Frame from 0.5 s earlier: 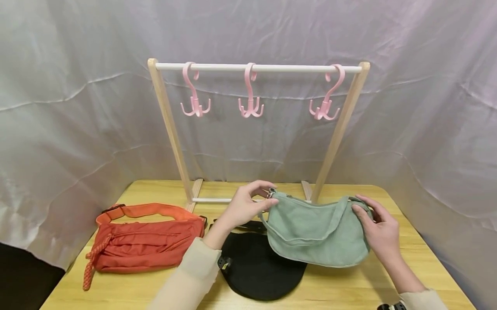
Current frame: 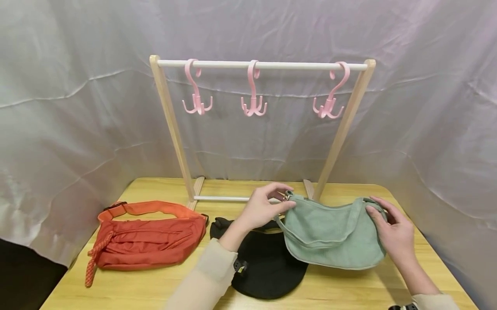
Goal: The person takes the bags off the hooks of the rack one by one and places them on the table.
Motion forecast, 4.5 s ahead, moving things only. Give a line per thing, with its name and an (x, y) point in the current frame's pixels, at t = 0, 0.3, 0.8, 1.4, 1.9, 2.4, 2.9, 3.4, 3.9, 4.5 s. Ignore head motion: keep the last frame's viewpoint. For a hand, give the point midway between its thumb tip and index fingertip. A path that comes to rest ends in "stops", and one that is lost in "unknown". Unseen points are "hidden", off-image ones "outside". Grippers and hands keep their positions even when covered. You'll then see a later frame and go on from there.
green shoulder bag: (333, 235) (344, 237) (357, 239) (367, 239) (374, 240) (376, 245) stops
left hand: (296, 198) (303, 201) (318, 203) (329, 204) (335, 208) (337, 213) (334, 213) (332, 215) (332, 215) (330, 212)
right hand: (373, 204) (379, 204) (389, 205) (397, 205) (399, 207) (397, 212) stops

